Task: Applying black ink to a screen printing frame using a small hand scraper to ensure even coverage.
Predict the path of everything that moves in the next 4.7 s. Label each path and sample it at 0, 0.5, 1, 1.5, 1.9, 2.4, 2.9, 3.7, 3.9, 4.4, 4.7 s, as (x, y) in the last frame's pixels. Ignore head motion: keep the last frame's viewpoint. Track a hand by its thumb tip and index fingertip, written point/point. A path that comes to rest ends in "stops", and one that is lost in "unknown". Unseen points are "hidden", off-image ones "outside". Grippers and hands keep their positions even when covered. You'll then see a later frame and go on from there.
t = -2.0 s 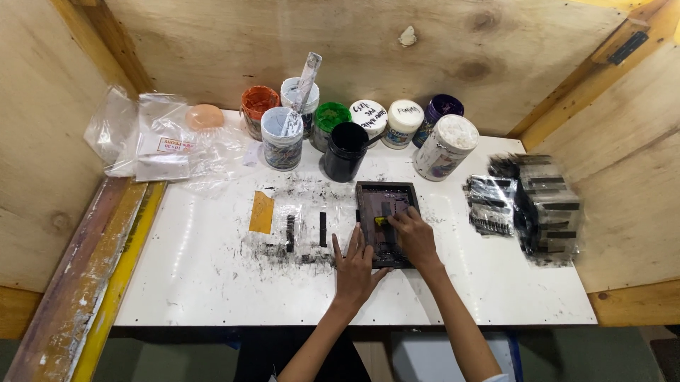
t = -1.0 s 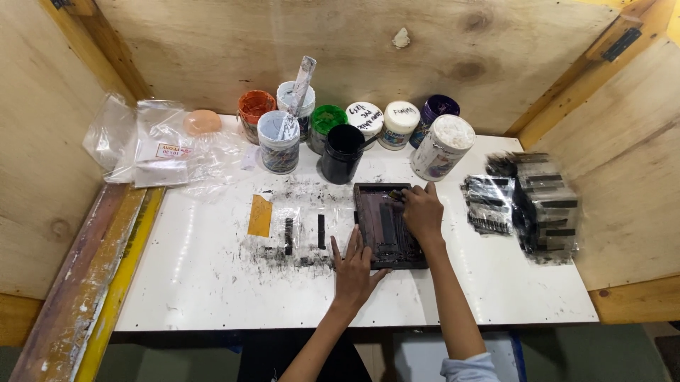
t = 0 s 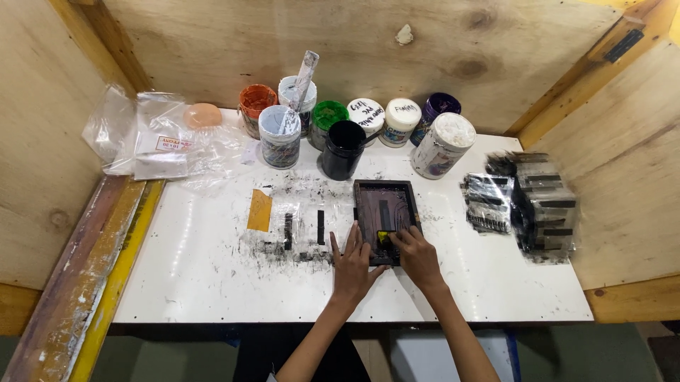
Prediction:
black screen printing frame: (387, 221) (386, 221) (390, 222) (389, 221) (390, 221) (390, 223) (391, 223) (394, 222) (396, 220) (415, 222) (403, 240)
small yellow hand scraper: (385, 238) (385, 246) (403, 193) (401, 190) (403, 191) (402, 192) (403, 193) (407, 193) (410, 192) (429, 195) (425, 204)
left hand: (386, 266)/(370, 253) (387, 265)/(370, 252) (385, 265)/(370, 255) (384, 264)/(369, 255) (384, 265)/(369, 252) (384, 265)/(370, 253) (384, 265)/(372, 255) (387, 263)/(379, 247) (391, 261)/(383, 245) (413, 274)/(407, 260) (394, 295)/(384, 281)
right hand: (402, 242)/(391, 239) (403, 250)/(393, 247) (409, 197)/(413, 195) (403, 195)/(414, 187) (410, 195)/(418, 184) (407, 193)/(416, 194) (413, 193)/(418, 195) (413, 193)/(416, 195) (414, 194)/(417, 196) (434, 199)/(433, 198) (430, 212)/(431, 208)

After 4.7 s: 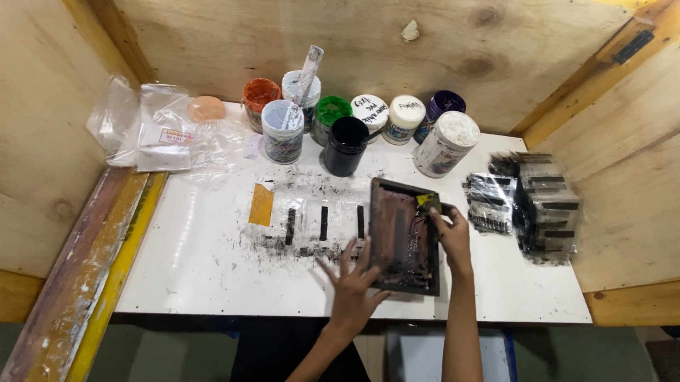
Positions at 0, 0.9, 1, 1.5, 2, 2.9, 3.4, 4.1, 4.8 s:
black screen printing frame: (405, 237) (186, 250) (177, 246) (159, 242) stops
small yellow hand scraper: (427, 202) (199, 204) (189, 200) (173, 198) stops
clear plastic sheet with black printed bars: (343, 223) (343, 223) (343, 223) (345, 225) (344, 229) (341, 273) (338, 273) (336, 263) (425, 224)
left hand: (394, 291)/(384, 277) (186, 312)/(163, 312) (180, 308)/(143, 288) (168, 296)/(139, 305) (165, 301)/(132, 290) (308, 254)/(340, 239) (272, 260)/(268, 241) (270, 253)/(257, 225) (332, 237)/(321, 217)
right hand: (432, 210)/(433, 206) (406, 230)/(419, 228) (404, 233)/(418, 231) (407, 232)/(415, 231) (407, 235)/(405, 233) (420, 275)/(415, 272) (408, 282)/(409, 273) (406, 262)/(404, 246) (509, 222)/(512, 214)

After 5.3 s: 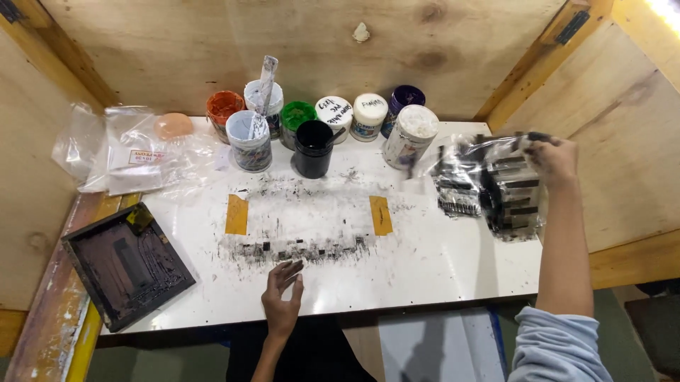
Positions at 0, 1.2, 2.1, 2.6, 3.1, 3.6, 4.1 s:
clear plastic sheet with black printed bars: (478, 157) (532, 131) (507, 201) (500, 199) (502, 196) (511, 178) (521, 157)
left hand: (301, 279)/(291, 262) (306, 281)/(300, 267) (305, 282)/(300, 267) (306, 281)/(303, 267) (306, 281)/(305, 269) stops
right hand: (527, 145)/(532, 140) (598, 152)/(606, 147) (532, 241)/(538, 225) (533, 234)/(523, 225) (534, 223)/(527, 214) (566, 154)/(553, 159) (575, 126)/(566, 124)

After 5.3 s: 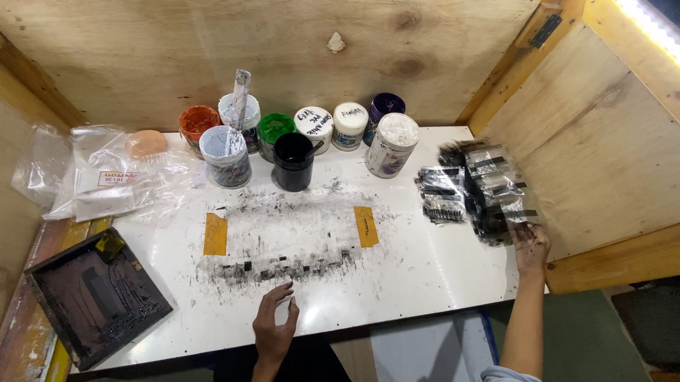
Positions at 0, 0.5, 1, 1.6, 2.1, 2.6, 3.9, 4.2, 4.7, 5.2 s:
folded stack of clear plastic sheets: (104, 204) (104, 204) (104, 204) (104, 204) (106, 191) (57, 158) (288, 242) (300, 242) (329, 230) (257, 229)
blank clear plastic sheet: hidden hidden hidden hidden hidden hidden (273, 240) (268, 235) (271, 210) (209, 293)
left hand: (294, 302)/(291, 291) (294, 302)/(291, 291) (295, 303)/(293, 293) (181, 239)/(176, 225) (119, 202)/(125, 202) (46, 170)/(42, 169) (253, 238)/(250, 239) (237, 237)/(238, 242) (198, 247)/(205, 243) (172, 286)/(168, 286)
right hand: (531, 225)/(528, 226) (523, 229)/(522, 230) (510, 244)/(521, 243) (415, 247)/(426, 243) (416, 248)/(425, 242) (417, 250)/(426, 244) (325, 217)/(319, 211) (328, 214)/(322, 212) (364, 213)/(356, 212) (271, 209)/(264, 209)

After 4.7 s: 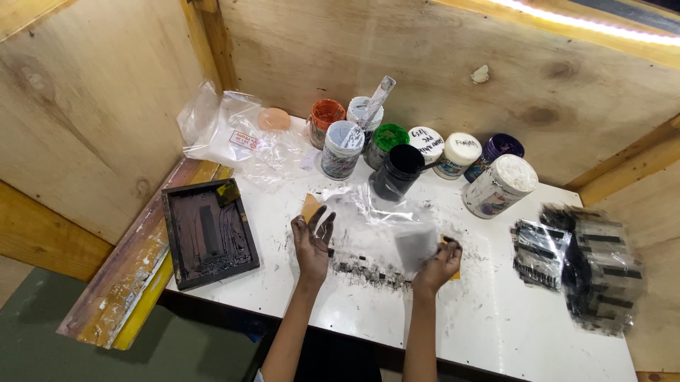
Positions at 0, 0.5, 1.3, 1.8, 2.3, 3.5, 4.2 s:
folded stack of clear plastic sheets: (415, 248) (349, 224) (230, 141) stops
blank clear plastic sheet: (370, 210) (302, 265) (272, 284) (369, 232) stops
left hand: (300, 221)/(306, 220) (274, 246)/(271, 245) (238, 265)/(244, 241) (310, 221)/(305, 223) (315, 225)/(320, 217) (327, 228)/(331, 215) (216, 289)/(190, 280)
right hand: (455, 244)/(447, 241) (370, 209)/(363, 207) (304, 278)/(291, 276) (423, 231)/(422, 227) (425, 223)/(438, 211) (433, 226)/(434, 210) (440, 223)/(447, 210)

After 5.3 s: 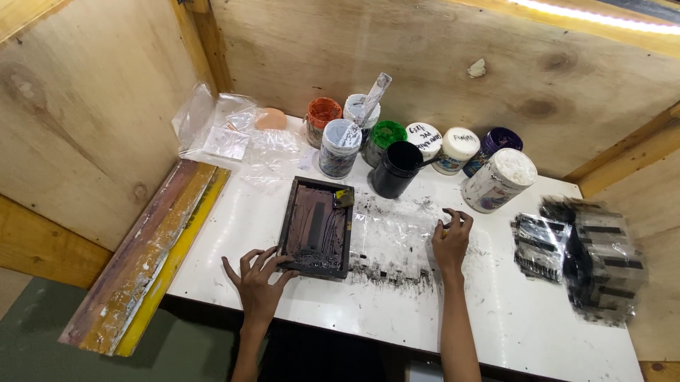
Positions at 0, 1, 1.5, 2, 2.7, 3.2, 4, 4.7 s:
small yellow hand scraper: (343, 198) (342, 202) (324, 198) stops
blank clear plastic sheet: (377, 236) (391, 237) stops
left hand: (296, 273)/(288, 259) (296, 275)/(290, 260) (298, 276)/(290, 259) (302, 273)/(281, 240) (302, 273)/(273, 241) stops
right hand: (441, 222)/(446, 210) (347, 200)/(362, 203) (331, 201)/(337, 190) (329, 208)/(327, 196) (330, 207)/(328, 195) (331, 203)/(331, 193) stops

